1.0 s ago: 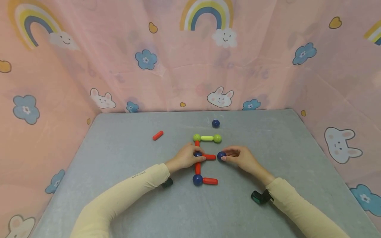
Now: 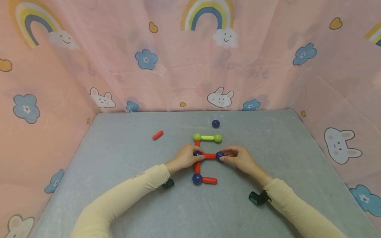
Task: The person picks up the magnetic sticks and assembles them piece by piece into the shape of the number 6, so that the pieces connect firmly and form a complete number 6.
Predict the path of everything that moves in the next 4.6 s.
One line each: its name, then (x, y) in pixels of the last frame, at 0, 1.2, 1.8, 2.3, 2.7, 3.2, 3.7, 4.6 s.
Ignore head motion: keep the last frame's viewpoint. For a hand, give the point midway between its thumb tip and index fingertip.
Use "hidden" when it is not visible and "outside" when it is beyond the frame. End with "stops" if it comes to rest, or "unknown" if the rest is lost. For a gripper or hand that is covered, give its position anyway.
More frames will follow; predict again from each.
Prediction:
left hand: (210, 156) (214, 156) (217, 156) (215, 155) (211, 158) (209, 165) (208, 175) (206, 180)
right hand: (225, 154) (226, 155) (225, 156) (226, 155) (228, 153) (231, 146) (225, 152) (224, 155)

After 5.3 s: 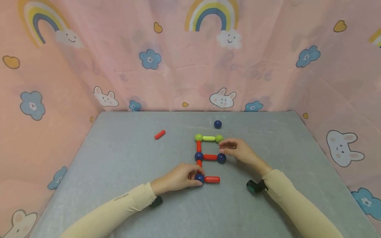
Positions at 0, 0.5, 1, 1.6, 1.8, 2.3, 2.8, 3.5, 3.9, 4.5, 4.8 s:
red magnetic stick: (160, 135) (160, 135) (160, 135) (160, 135) (160, 134) (160, 134) (162, 134) (190, 131) (223, 148) (237, 158) (237, 158)
left hand: (209, 179) (209, 179) (204, 177) (204, 180) (204, 180) (203, 180) (204, 180) (204, 180) (205, 180) (203, 178) (209, 163)
right hand: (224, 147) (202, 130) (182, 129) (171, 129) (169, 130) (168, 133) (170, 132) (197, 131) (230, 149) (244, 159) (243, 159)

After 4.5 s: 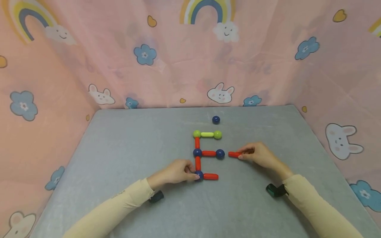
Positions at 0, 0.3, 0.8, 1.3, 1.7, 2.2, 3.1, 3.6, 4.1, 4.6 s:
red magnetic stick: (235, 155) (235, 155) (235, 155) (234, 155) (234, 157) (233, 161) (225, 166) (223, 166) stops
left hand: (202, 175) (207, 161) (224, 150) stops
right hand: (243, 155) (242, 155) (238, 154) (239, 155) (239, 156) (236, 159) (229, 165) stops

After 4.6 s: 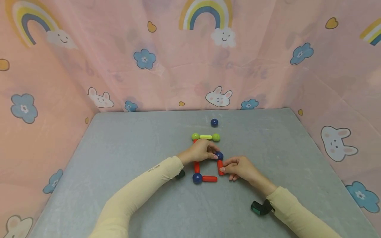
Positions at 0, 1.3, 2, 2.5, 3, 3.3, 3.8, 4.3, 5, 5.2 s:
blue magnetic ball: (214, 123) (214, 123) (214, 123) (214, 123) (214, 122) (214, 122) (224, 131) (226, 170) (222, 178) (223, 179)
left hand: (224, 155) (218, 150) (211, 178) stops
right hand: (226, 166) (228, 163) (230, 156) (229, 131) (220, 120) (218, 121) (227, 130) (229, 168) (226, 177) (226, 176)

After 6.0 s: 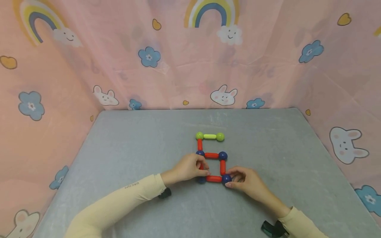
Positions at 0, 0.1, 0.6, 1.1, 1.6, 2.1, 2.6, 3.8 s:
left hand: (215, 172) (216, 167) (229, 165) (229, 165) (230, 165) (230, 164) (225, 152) (205, 133)

